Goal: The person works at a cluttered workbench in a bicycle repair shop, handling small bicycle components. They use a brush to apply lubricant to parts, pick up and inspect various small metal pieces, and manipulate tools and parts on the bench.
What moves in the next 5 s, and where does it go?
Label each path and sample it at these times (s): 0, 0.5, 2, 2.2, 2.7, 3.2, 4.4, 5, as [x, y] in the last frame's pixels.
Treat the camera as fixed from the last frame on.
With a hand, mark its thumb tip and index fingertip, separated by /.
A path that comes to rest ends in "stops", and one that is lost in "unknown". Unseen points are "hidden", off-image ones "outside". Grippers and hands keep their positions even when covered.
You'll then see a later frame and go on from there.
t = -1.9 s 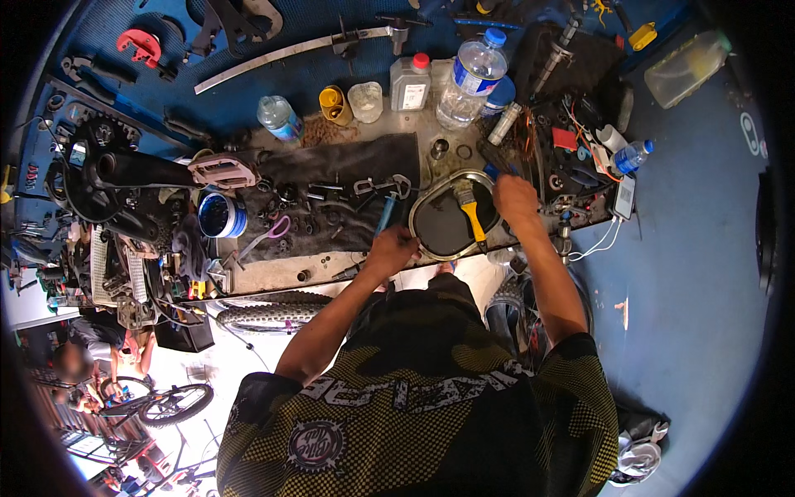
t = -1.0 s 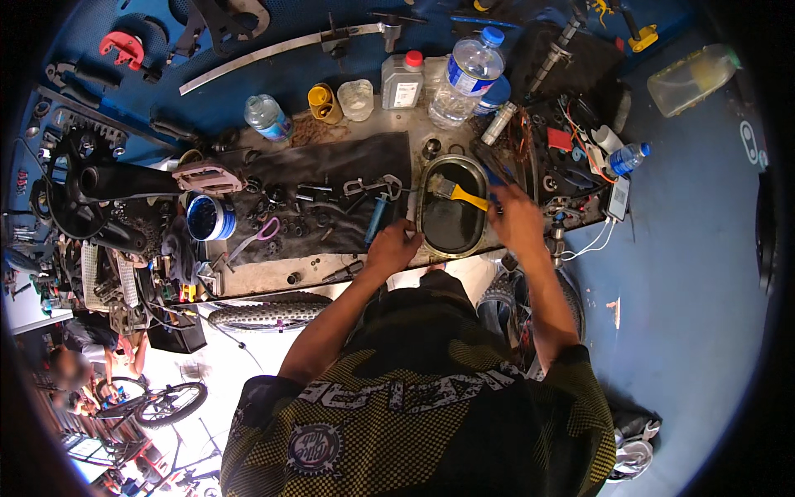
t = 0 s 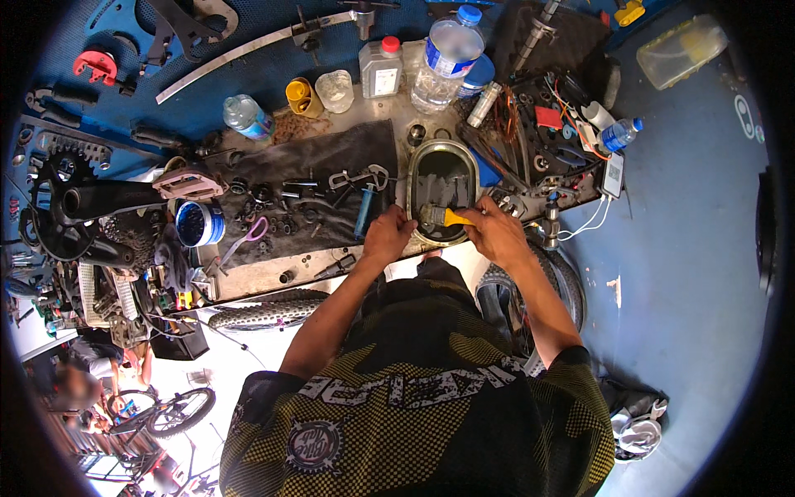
oval metal tray: [442, 190] [440, 191] [443, 190] [443, 190] [443, 190] [457, 181] [450, 182] [450, 182]
yellow-handled brush: [451, 217] [481, 230] [462, 206] stops
blue syringe: [363, 210] [363, 210] [363, 210] [363, 210] [363, 210] [363, 210] [362, 208] [344, 133]
small silver spray can: [483, 104] [483, 104] [483, 104] [483, 104] [552, 78] [488, 108] stops
left hand: [415, 223]/[402, 220] [413, 225]/[402, 221] [418, 227]/[403, 226] [418, 226]/[403, 225] [422, 226]/[407, 224] [435, 219]/[422, 217] [410, 248]/[405, 228] [294, 261]/[287, 251]
right hand: [471, 230]/[461, 214] [500, 243]/[492, 228] [491, 187]/[496, 165] [496, 169]/[494, 153] [549, 164]/[552, 131] [521, 192]/[516, 165] [381, 200]/[368, 188] [376, 227]/[370, 212]

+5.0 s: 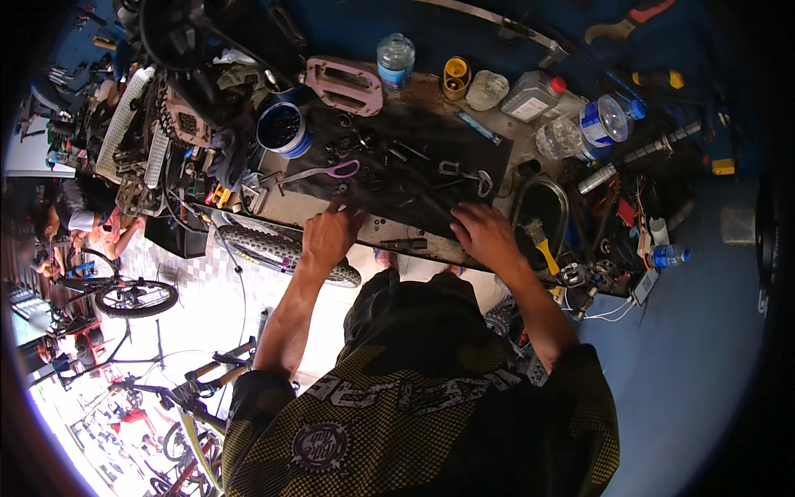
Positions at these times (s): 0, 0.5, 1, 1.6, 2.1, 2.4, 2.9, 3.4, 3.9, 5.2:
black work mat: [397, 168] [393, 170] [394, 172] [387, 156] [389, 144] [395, 145] [393, 149] [385, 158] [385, 158] [391, 172]
left hand: [362, 217]/[357, 204] [341, 228]/[337, 211] [307, 195]/[311, 185] [301, 151]/[302, 144] [302, 165]/[312, 158] [315, 180]/[324, 168] [321, 172]/[324, 165] [318, 190]/[319, 182] [282, 200]/[286, 197] [301, 207]/[305, 201]
right hand: [455, 227]/[455, 210] [458, 264]/[458, 238] [471, 247]/[473, 237] [504, 187]/[506, 182] [507, 173]/[498, 164] [495, 168]/[494, 145] [464, 203]/[471, 198] [424, 216]/[430, 209] [340, 210]/[331, 196] [484, 244]/[476, 231]

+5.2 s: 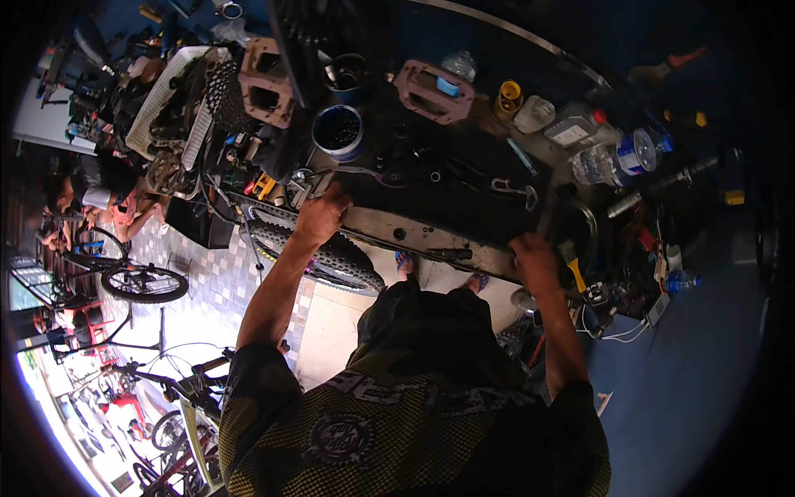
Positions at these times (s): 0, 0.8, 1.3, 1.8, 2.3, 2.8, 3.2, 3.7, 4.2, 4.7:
black work mat: [441, 183] [441, 196] stops
left hand: [344, 208]/[349, 203] [360, 213]/[369, 206] [391, 225]/[397, 216] [435, 216]/[449, 192] [439, 221]/[442, 210] [445, 246]/[448, 233] [406, 259]/[405, 249] [392, 264]/[392, 253] [378, 262]/[378, 252] [362, 270]/[359, 262]
right hand: [518, 260]/[512, 247] [487, 220]/[493, 198] [486, 186]/[479, 170] [505, 194]/[505, 176] [489, 233]/[492, 222] [487, 191]/[482, 182] [474, 177]/[475, 162] [425, 149]/[433, 133] [395, 143]/[407, 127] [419, 145]/[429, 128]

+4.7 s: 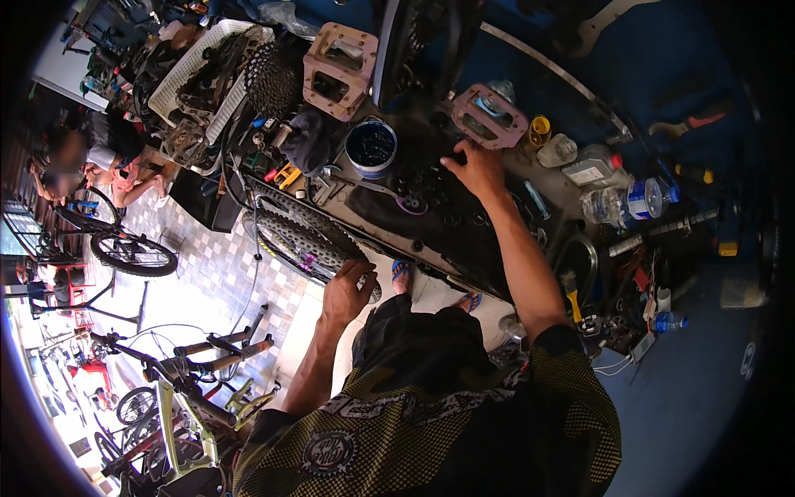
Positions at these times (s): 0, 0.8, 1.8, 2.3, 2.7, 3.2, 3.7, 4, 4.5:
blue and white grease tub: [371, 148] [371, 148] [371, 148] [371, 148] [371, 148] [371, 148] [376, 139] [438, 156] [580, 185]
small metal bearing ring: hidden hidden [463, 160] [482, 152] [486, 156] hidden hidden hidden hidden
left hand: [373, 275]/[372, 267] [358, 276]/[355, 267] [377, 263]/[376, 253] [379, 269]/[377, 259] [385, 264]/[385, 254] [389, 261]/[387, 249] [375, 264]/[374, 253] [383, 262]/[382, 253] [380, 232]/[377, 224]
right hand: [446, 161]/[458, 147] [416, 81]/[425, 73] [456, 167]/[464, 147] [495, 130]/[481, 129] [500, 143]/[479, 143] [429, 162]/[440, 123] [360, 163]/[398, 107] [445, 155]/[468, 123] [561, 192]/[603, 172]

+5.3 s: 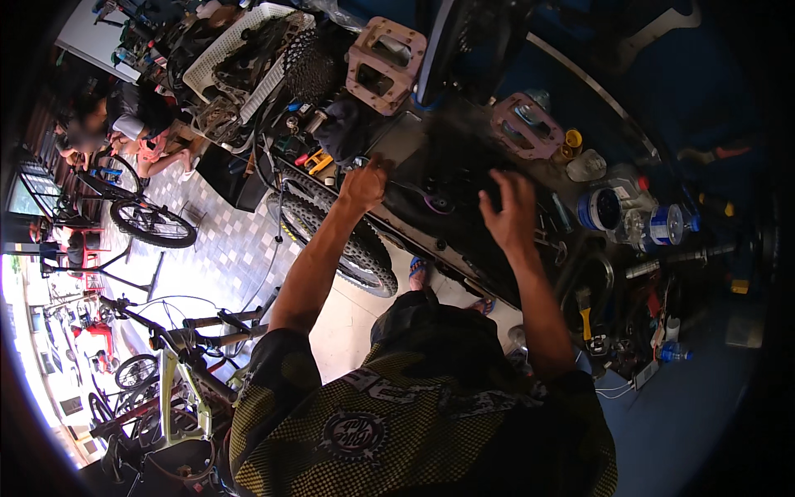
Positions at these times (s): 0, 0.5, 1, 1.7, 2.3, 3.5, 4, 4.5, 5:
black work mat: [466, 207] [477, 206] [483, 207] stops
purple-handled scissors: [420, 193] [438, 196] [531, 233] [526, 268] [514, 269] [511, 269] [506, 262] [501, 254] [509, 264]
left hand: [380, 184]/[388, 163] [403, 169]/[410, 161] [422, 184]/[428, 168] [440, 167]/[442, 161] [433, 206]/[432, 202] [457, 202]/[467, 192] [458, 262]/[463, 244] [427, 222]/[437, 211] [449, 227]/[436, 233]
right hand: [484, 194]/[494, 171] [444, 207]/[447, 183] [530, 242]/[533, 235] [524, 277]/[532, 271] [516, 283]/[522, 275] [515, 279]/[525, 265] [499, 271]/[506, 273] [501, 264]/[502, 260] [489, 275]/[499, 279]

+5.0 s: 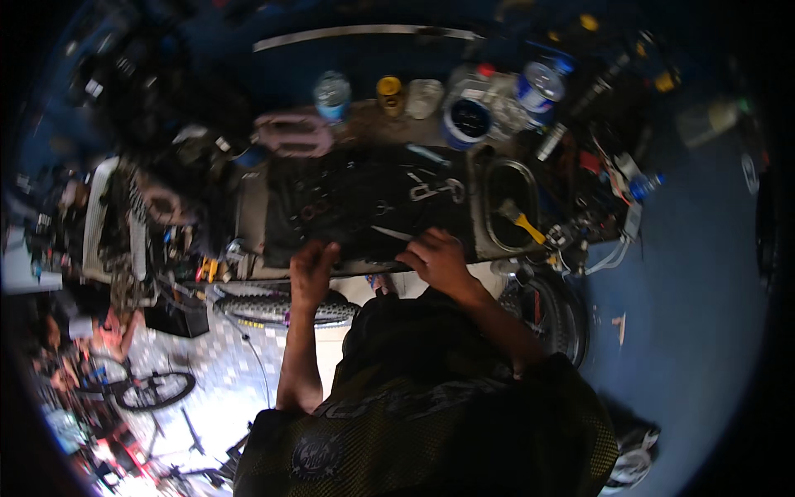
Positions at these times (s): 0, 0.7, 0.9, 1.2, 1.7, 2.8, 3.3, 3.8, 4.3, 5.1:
purple-handled scissors: [407, 237] [442, 237] stops
dark-handled pliers: hidden [606, 193] [606, 193] [606, 193] [592, 190] [595, 210] stops
white charger plug: hidden hidden hidden [648, 160] [648, 160] [648, 160] [627, 150] [624, 139] [611, 141] [611, 141]
left hand: [334, 247]/[330, 258] [463, 221]/[446, 228] [523, 218]/[509, 242] [560, 227]/[550, 242] [570, 225]/[562, 236] [585, 189]/[579, 165] [581, 186]/[577, 155] stops
right hand: [398, 259]/[411, 255] [543, 234]/[542, 212] [599, 213]/[601, 197] [607, 204]/[609, 193] [585, 210]/[593, 192] [611, 196]/[615, 186] [616, 160]/[619, 142] [633, 131]/[631, 119] [614, 227]/[635, 223] [631, 226]/[633, 214]

